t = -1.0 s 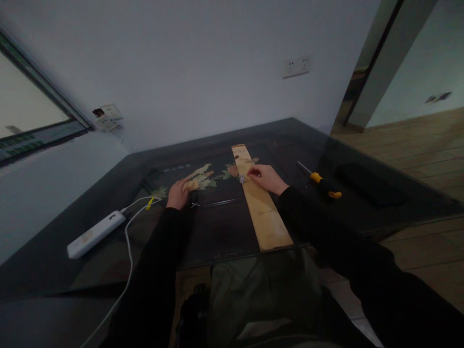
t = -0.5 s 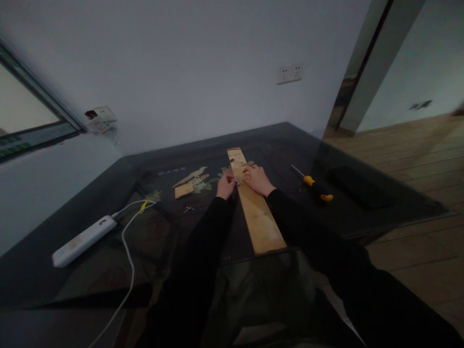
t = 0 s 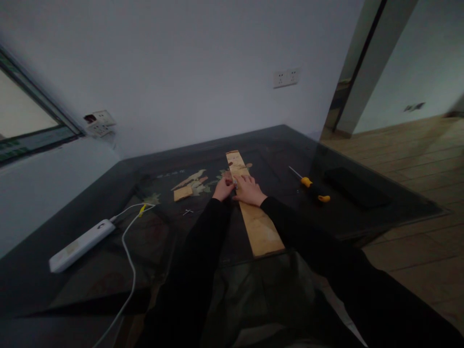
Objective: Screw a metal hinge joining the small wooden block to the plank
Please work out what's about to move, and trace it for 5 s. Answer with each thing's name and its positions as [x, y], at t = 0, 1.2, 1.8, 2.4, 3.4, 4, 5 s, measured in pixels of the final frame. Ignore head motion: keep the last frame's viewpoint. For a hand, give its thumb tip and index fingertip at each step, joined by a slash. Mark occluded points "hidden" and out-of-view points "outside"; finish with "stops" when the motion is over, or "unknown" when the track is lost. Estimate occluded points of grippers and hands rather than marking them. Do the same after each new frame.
small metal hinge: [235, 185] [235, 187] [235, 186] [236, 189] [234, 189] [233, 188] [224, 180]
left hand: [236, 185]/[232, 183] [237, 188]/[231, 187] [237, 190]/[231, 185] [236, 190]/[232, 186] [235, 190]/[232, 186] [236, 189]/[233, 186] [225, 178]/[224, 175]
right hand: [233, 198]/[234, 176] [240, 182]/[236, 182] [234, 186]/[235, 185] [239, 177]/[237, 176] [233, 192]/[236, 191] [234, 191]/[235, 190] [236, 179]/[239, 182]

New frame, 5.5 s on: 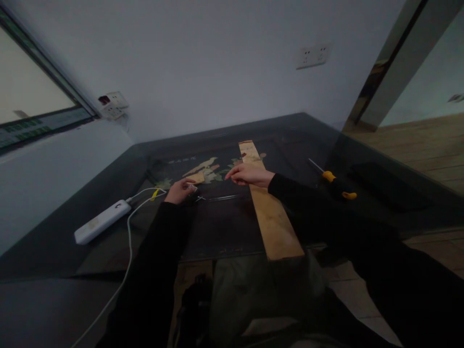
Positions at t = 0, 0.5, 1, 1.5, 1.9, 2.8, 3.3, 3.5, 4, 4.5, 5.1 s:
long wooden plank: [266, 200] [266, 200] [266, 200] [266, 200] [266, 200] [266, 200] [266, 200] [266, 200] [268, 196] [240, 189] [219, 184]
left hand: [197, 189]/[196, 184] [196, 192]/[197, 187] [195, 194]/[196, 191] [199, 193]/[199, 191] [197, 191]/[199, 189] [201, 208]/[205, 204] [202, 207]/[205, 203] [206, 210]/[209, 205] [211, 209]/[213, 206] [194, 191]/[196, 189] [194, 186]/[198, 182]
right hand: [233, 181]/[226, 181] [195, 195]/[199, 195] [195, 202]/[197, 197] [198, 201]/[202, 194] [204, 201]/[202, 204] [215, 201]/[210, 201] [213, 199]/[209, 193] [248, 204]/[245, 193] [261, 238]/[260, 215] [244, 233]/[237, 211] [217, 220]/[216, 201]

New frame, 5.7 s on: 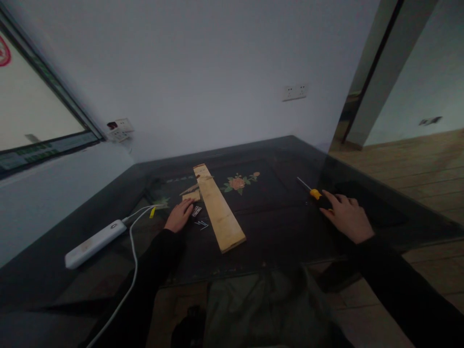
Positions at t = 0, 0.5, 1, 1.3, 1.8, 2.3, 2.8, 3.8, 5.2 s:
yellow and black screwdriver: [320, 199] [312, 193] [224, 194] [191, 180] [176, 191] [184, 190] stops
left hand: [192, 206]/[194, 200] [191, 206]/[193, 201] [233, 196]/[236, 187] [200, 180]/[200, 176] [178, 194]/[176, 190] [185, 192]/[183, 187] [183, 189]/[182, 185] [247, 240]/[259, 229] [276, 260]/[265, 261]
right hand: [324, 205]/[326, 191] [311, 198]/[308, 188] [228, 204]/[223, 177] [237, 201]/[236, 175] [259, 204]/[252, 192] [261, 205]/[252, 194] [261, 205]/[252, 195] [254, 215]/[254, 215] [257, 226]/[258, 232]

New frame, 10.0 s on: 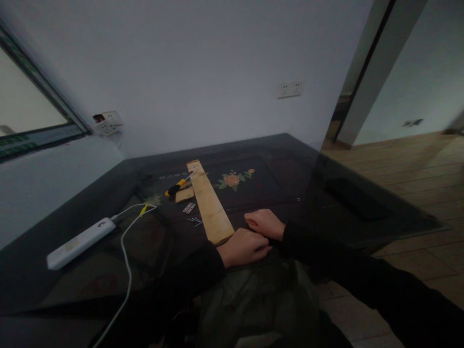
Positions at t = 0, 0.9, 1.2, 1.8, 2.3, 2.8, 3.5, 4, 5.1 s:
left hand: [269, 249]/[259, 252] [269, 251]/[261, 254] [268, 253]/[260, 255] [269, 253]/[260, 255] [269, 253]/[260, 255] [269, 253]/[260, 256] [270, 254]/[260, 256] [271, 255]/[260, 257] [176, 180]/[176, 176]

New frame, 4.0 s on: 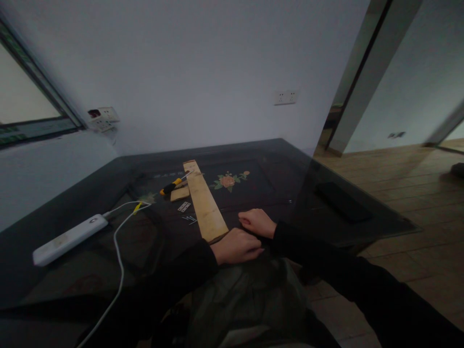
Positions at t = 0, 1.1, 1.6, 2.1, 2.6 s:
yellow and black screwdriver: [173, 186] [173, 184] [171, 186] [161, 190] [163, 191]
left hand: [261, 251]/[251, 253] [173, 178]/[174, 174] [170, 190]/[173, 182] [162, 195]/[160, 190] [165, 194]/[163, 190]

